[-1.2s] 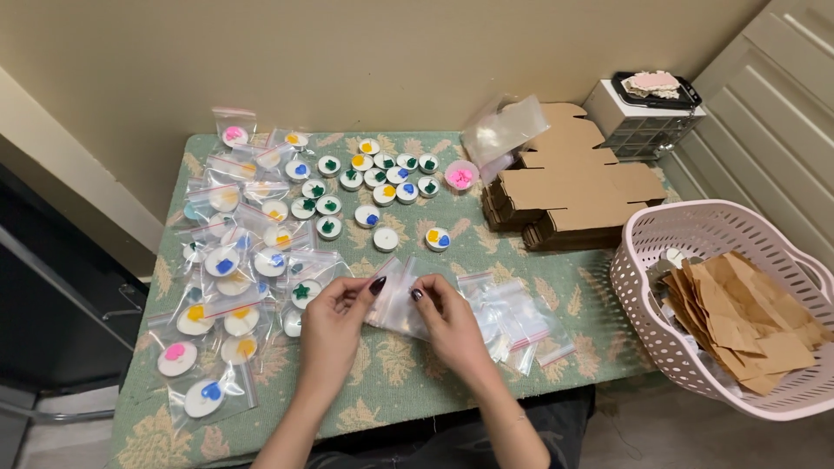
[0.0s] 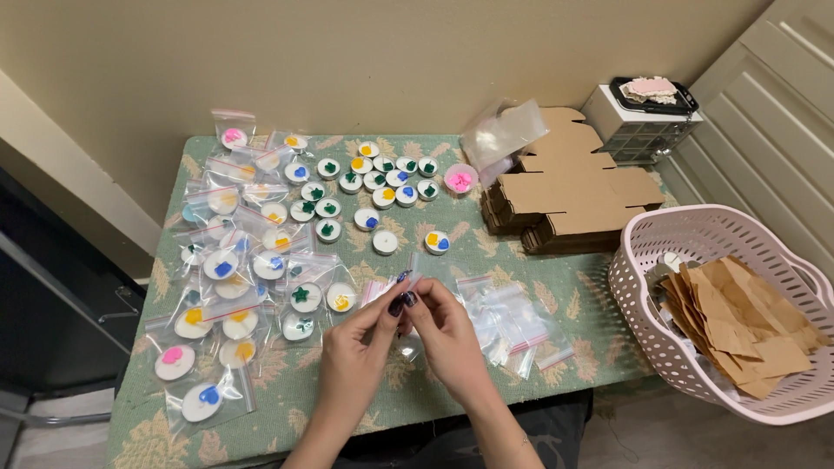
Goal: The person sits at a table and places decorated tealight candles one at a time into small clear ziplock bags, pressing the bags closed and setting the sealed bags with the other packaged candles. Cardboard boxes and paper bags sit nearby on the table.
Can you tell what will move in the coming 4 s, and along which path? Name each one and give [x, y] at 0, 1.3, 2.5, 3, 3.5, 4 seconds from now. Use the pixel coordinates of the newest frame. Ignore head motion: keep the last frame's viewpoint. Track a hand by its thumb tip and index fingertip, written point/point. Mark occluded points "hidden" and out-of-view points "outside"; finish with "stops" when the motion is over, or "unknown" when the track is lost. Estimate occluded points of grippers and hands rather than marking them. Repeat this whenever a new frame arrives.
small clear ziplock bag: [408, 317] [412, 316] [401, 324] [394, 315] [379, 316] [392, 311]
left hand: [399, 306]/[404, 282] [410, 322]/[410, 290] [403, 331]/[396, 288] [402, 350]/[387, 290] [390, 331]/[378, 288] [393, 329]/[377, 284]
right hand: [407, 298]/[399, 300] [416, 312]/[408, 311] [410, 302]/[399, 313] [406, 312]/[415, 316] [391, 317]/[383, 313] [424, 279]/[413, 272]

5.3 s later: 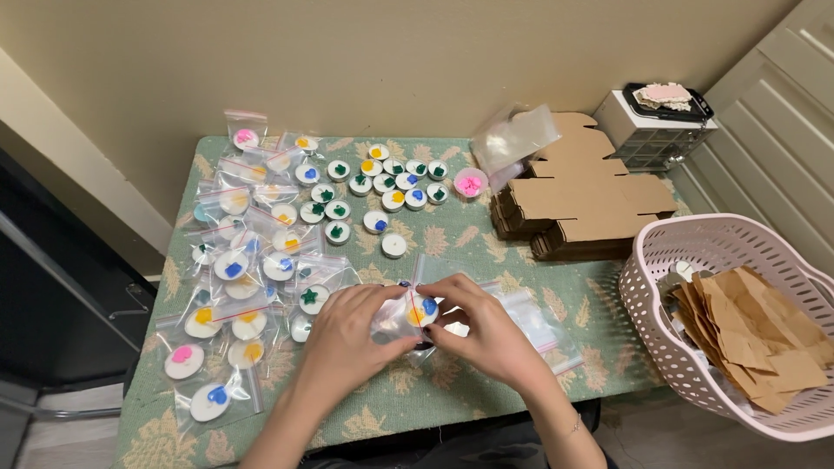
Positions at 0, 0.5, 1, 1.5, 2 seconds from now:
right hand: [431, 331]/[417, 295] [436, 338]/[426, 302] [439, 335]/[430, 294] [437, 332]/[433, 297] [433, 329]/[432, 306]

